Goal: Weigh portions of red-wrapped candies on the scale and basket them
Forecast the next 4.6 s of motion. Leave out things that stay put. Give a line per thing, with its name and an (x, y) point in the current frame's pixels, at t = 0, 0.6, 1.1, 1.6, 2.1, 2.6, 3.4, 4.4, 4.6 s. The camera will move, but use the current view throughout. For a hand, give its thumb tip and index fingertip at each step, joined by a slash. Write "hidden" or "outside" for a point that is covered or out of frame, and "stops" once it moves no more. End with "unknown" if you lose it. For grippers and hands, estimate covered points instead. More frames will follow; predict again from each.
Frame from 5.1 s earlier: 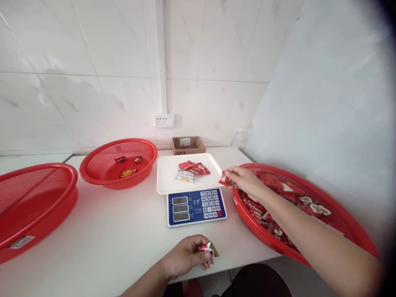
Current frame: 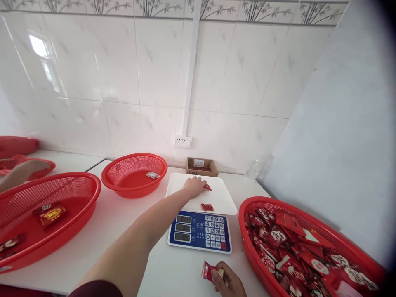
small red and gold candy: (210, 272) (209, 271) (210, 272) (209, 260) (203, 183) stops
bunch of red candies: (206, 187) (124, 178) stops
pink wrapped candy: hidden hidden hidden outside outside outside hidden (207, 195) (204, 208)
dark red wrapped candy: hidden hidden hidden hidden hidden hidden hidden (202, 194) (194, 199)
left hand: (209, 188)/(204, 185) (187, 184)/(187, 176) (196, 192)/(201, 194) (159, 189)/(158, 181) (167, 213)/(170, 203) (181, 233)/(187, 230) (179, 229)/(184, 227) (173, 222)/(177, 221) (173, 222)/(178, 221)
right hand: (212, 266)/(214, 280) (213, 266)/(215, 280) (212, 269)/(214, 283) (212, 256)/(210, 265) (232, 216)/(236, 197) (325, 262)/(318, 260) unknown

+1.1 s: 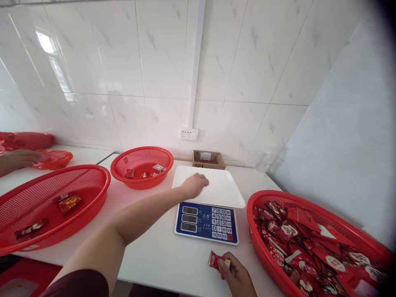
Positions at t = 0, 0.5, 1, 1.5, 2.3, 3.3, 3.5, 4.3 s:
small red and gold candy: (216, 261) (215, 249) (209, 176) stops
pink wrapped candy: hidden outside outside outside hidden (213, 187) (210, 200) (210, 275)
dark red wrapped candy: hidden hidden hidden hidden hidden (208, 186) (200, 191) (200, 191)
left hand: (202, 185)/(207, 187) (165, 181)/(164, 174) (173, 204)/(176, 195) (188, 224)/(193, 221) (185, 220)/(190, 218) (179, 213)/(183, 212) (179, 213)/(184, 212) (206, 275)/(218, 262)
right hand: (218, 258)/(220, 271) (218, 246)/(216, 254) (239, 209)/(245, 190) (341, 258)/(333, 256) unknown

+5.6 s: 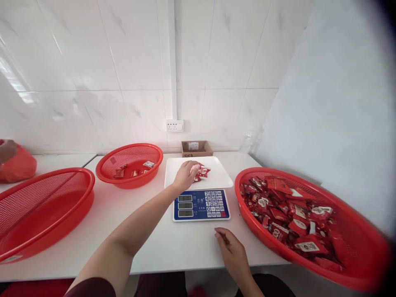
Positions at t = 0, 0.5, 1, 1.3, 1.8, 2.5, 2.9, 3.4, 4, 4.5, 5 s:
red wrapped candy: hidden hidden hidden (275, 221) (255, 183) (198, 183) stops
red candy with white lettering: hidden hidden hidden hidden hidden hidden (271, 199) (269, 205) (194, 175) stops
left hand: (198, 169)/(200, 168) (202, 233)/(202, 237) (201, 231)/(202, 235) (201, 232)/(202, 235) (202, 234)/(203, 237) (200, 237)/(202, 236) (203, 241)/(205, 240) (203, 239)/(204, 238) (200, 237)/(202, 236) (205, 245)/(206, 243) (203, 241)/(206, 241)
right hand: (218, 234)/(214, 231) (237, 225)/(233, 221) (277, 226)/(269, 224) (271, 210)/(269, 213) (258, 189)/(252, 181) (212, 175)/(209, 169) (267, 187)/(267, 182) (267, 196)/(268, 193) (208, 169)/(205, 163) (215, 228)/(213, 228) (212, 233)/(209, 233)

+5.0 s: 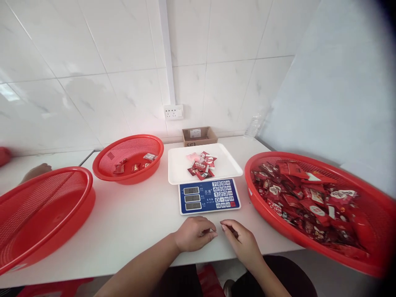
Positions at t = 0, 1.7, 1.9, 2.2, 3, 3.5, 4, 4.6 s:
red plastic basket: (128, 158) (121, 195) (111, 225) (67, 255) (22, 237) stops
red plastic basket: (40, 216) (40, 216) (40, 216) (40, 216) (130, 159) stops
bunch of red candies: (119, 167) (130, 178) (130, 188) hidden hidden hidden hidden hidden
white wrapped candy: (149, 157) (146, 201) (134, 235) (50, 289) (30, 234) stops
left hand: (215, 235)/(217, 233) (82, 187)/(78, 177) (79, 191)/(88, 178) (92, 186)/(109, 176) (145, 171)/(146, 167) (210, 175)/(209, 166) (178, 147)/(177, 148) (158, 148)/(156, 150)
right hand: (223, 225)/(219, 225) (224, 230)/(220, 229) (224, 231)/(220, 229) (224, 230)/(220, 229) (222, 231)/(219, 229) (222, 230)/(219, 229) (222, 231)/(218, 230) (210, 181)/(208, 176)

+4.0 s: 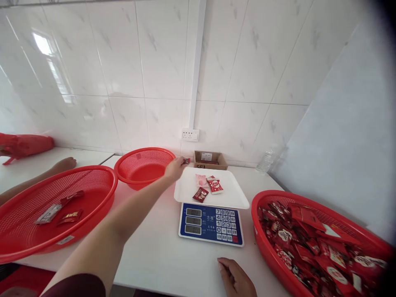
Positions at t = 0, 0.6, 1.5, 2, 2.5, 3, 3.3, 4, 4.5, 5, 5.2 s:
pink wrapped candy: (201, 180) (201, 180) (201, 180) (201, 180) (174, 158) hidden hidden hidden hidden hidden hidden
left hand: (190, 166)/(189, 166) (172, 163)/(170, 164) (173, 168)/(174, 166) (172, 180)/(172, 172) (171, 181)/(172, 172) (171, 181)/(172, 172) (171, 180)/(172, 171) (203, 188)/(206, 176) outside (227, 277)/(236, 283) (225, 273)/(233, 278)
right hand: (220, 264)/(216, 264) (216, 205)/(214, 200) (217, 183)/(221, 173) (191, 170)/(194, 162) (186, 159)/(189, 151) (205, 177)/(203, 175) (190, 149)/(197, 140) (291, 269)/(279, 227) (295, 246)/(286, 234) (286, 266)/(280, 260) (292, 257)/(287, 252)

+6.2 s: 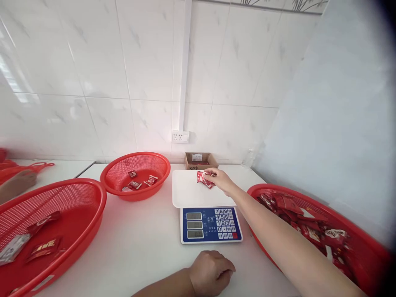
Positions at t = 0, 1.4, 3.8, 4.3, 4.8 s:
handful of red and white candies: (205, 178) (214, 186) (208, 188) stops
left hand: (228, 274)/(236, 274) (199, 241)/(205, 235) (225, 195)/(218, 185) (217, 200)/(217, 188) (231, 283)/(235, 285)
right hand: (204, 176)/(203, 173) (296, 218)/(282, 201) unknown

